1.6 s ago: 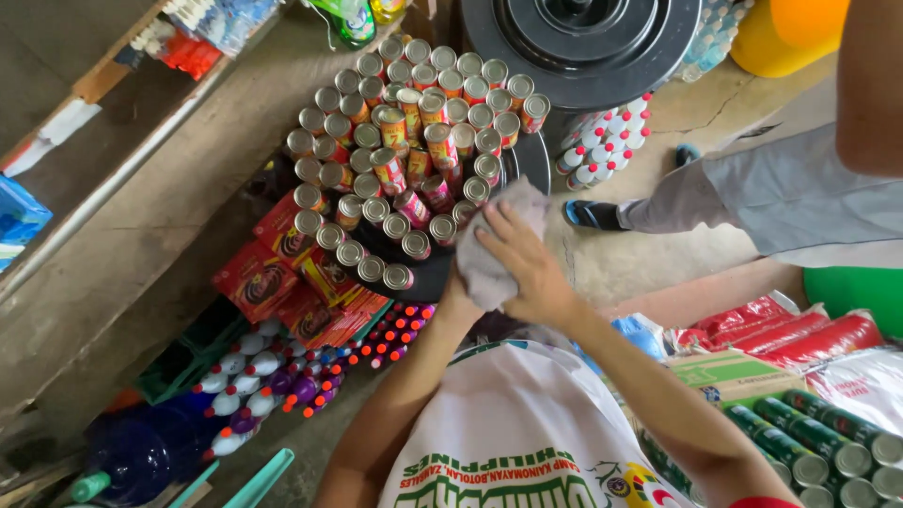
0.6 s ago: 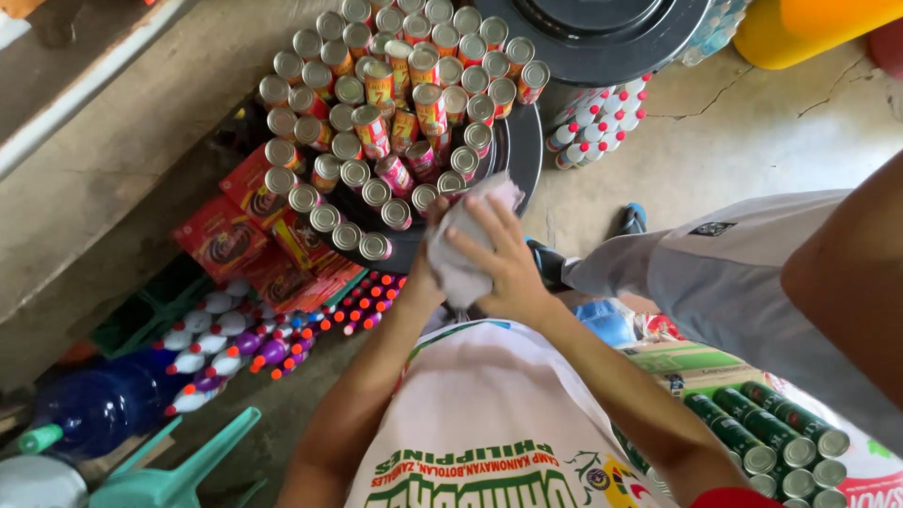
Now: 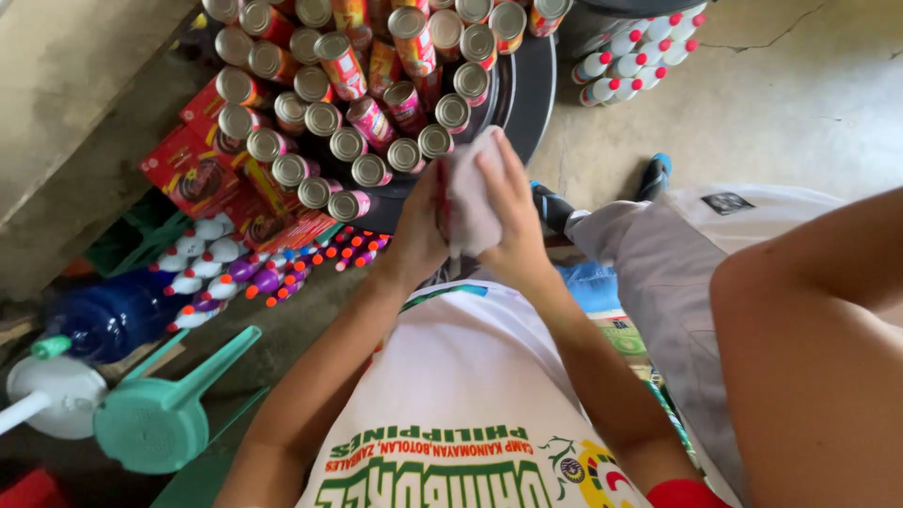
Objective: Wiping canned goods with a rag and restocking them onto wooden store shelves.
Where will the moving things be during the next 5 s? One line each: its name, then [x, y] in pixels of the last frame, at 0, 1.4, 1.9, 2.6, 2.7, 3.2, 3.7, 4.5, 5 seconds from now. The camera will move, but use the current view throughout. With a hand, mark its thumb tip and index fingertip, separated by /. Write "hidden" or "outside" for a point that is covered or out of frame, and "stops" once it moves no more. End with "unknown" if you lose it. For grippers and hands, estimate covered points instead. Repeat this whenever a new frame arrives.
pale grey rag: [473, 198] [512, 174] [508, 134] [470, 202] [475, 172] [519, 151] [487, 172] [493, 199] [508, 198]
pink-labelled can: [444, 198] [472, 171] [459, 154] [462, 163] [448, 166] [470, 169] [463, 141] [472, 133] [466, 123]
left hand: [435, 170]/[469, 161] [436, 154]/[482, 125] [427, 143]/[467, 118] [457, 188]/[452, 120] [455, 188]/[449, 120] [482, 201]/[469, 128] [457, 128]/[510, 120] [433, 113]/[486, 128] [425, 104]/[484, 116]
right hand: [457, 235]/[466, 170] [491, 201]/[521, 122] [482, 160]/[499, 102] [490, 226]/[454, 165] [488, 213]/[458, 151] [500, 172]/[500, 119] [487, 208]/[474, 150] [499, 232]/[488, 167] [501, 235]/[493, 166]

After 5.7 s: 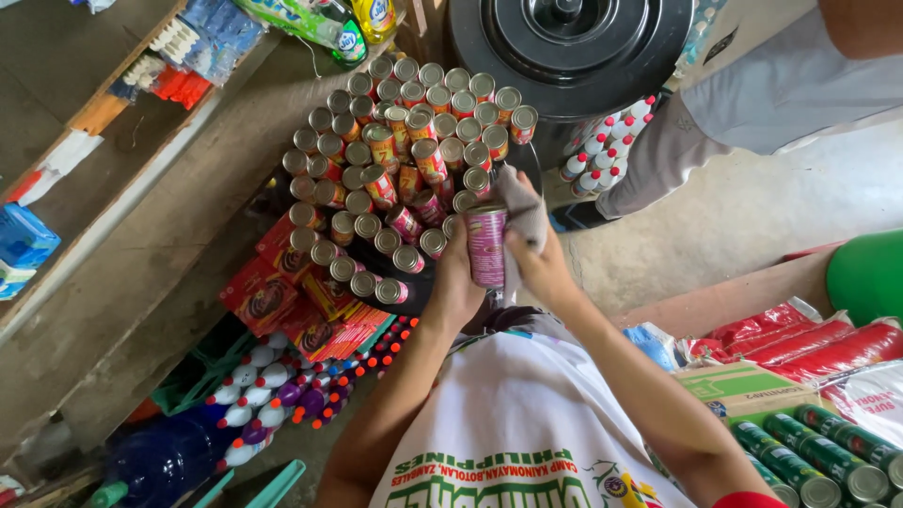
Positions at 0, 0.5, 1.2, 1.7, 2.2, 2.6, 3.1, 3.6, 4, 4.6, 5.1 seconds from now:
pale grey rag: [522, 223] [519, 226] [493, 277] [518, 262] [520, 261] [520, 265] [502, 190] [482, 214] stops
pink-labelled can: [485, 246] [484, 253] [472, 237] [498, 287] [498, 286] [494, 275] [468, 254] [464, 242] [453, 222] [429, 288] [361, 461]
left hand: [461, 219]/[500, 209] [473, 236]/[501, 216] [439, 237]/[489, 223] [515, 307]/[482, 253] [513, 303]/[492, 255] [508, 293]/[486, 248] [472, 258]/[451, 233] [465, 242]/[443, 220] [480, 242]/[422, 214] [464, 315]/[403, 294] [410, 472]/[346, 455]
right hand: [505, 239]/[521, 181] [501, 248]/[509, 194] [489, 296]/[483, 244] [510, 257]/[498, 250] [502, 263]/[491, 238] [504, 257]/[493, 248] [486, 233]/[462, 203] [470, 196]/[452, 196] [454, 201]/[433, 191] [426, 259]/[402, 247] [343, 457]/[325, 432]

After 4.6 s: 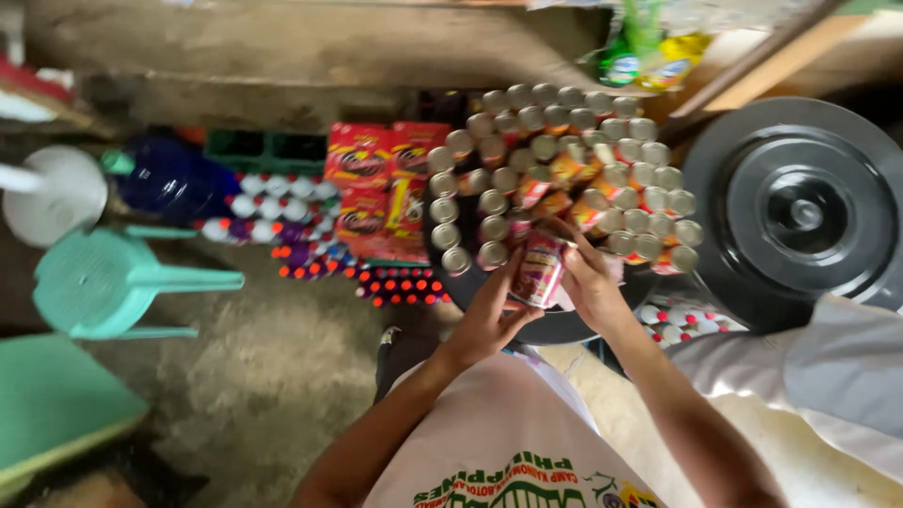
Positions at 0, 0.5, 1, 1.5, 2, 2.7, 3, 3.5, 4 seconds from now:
pink-labelled can: [539, 268] [364, 307] [245, 301] [227, 235] [52, 184] [8, 176] [8, 159] outside outside
left hand: [540, 312]/[518, 250] [375, 354]/[351, 290] [261, 339]/[229, 275] [233, 277]/[198, 219] [42, 229]/[23, 164] [0, 214]/[8, 157] outside/[9, 140] outside outside
right hand: [570, 251]/[549, 223] [386, 293]/[364, 260] [235, 328]/[245, 276] [223, 257]/[235, 217] [45, 210]/[77, 168] outside/[20, 157] outside/[21, 143] outside outside

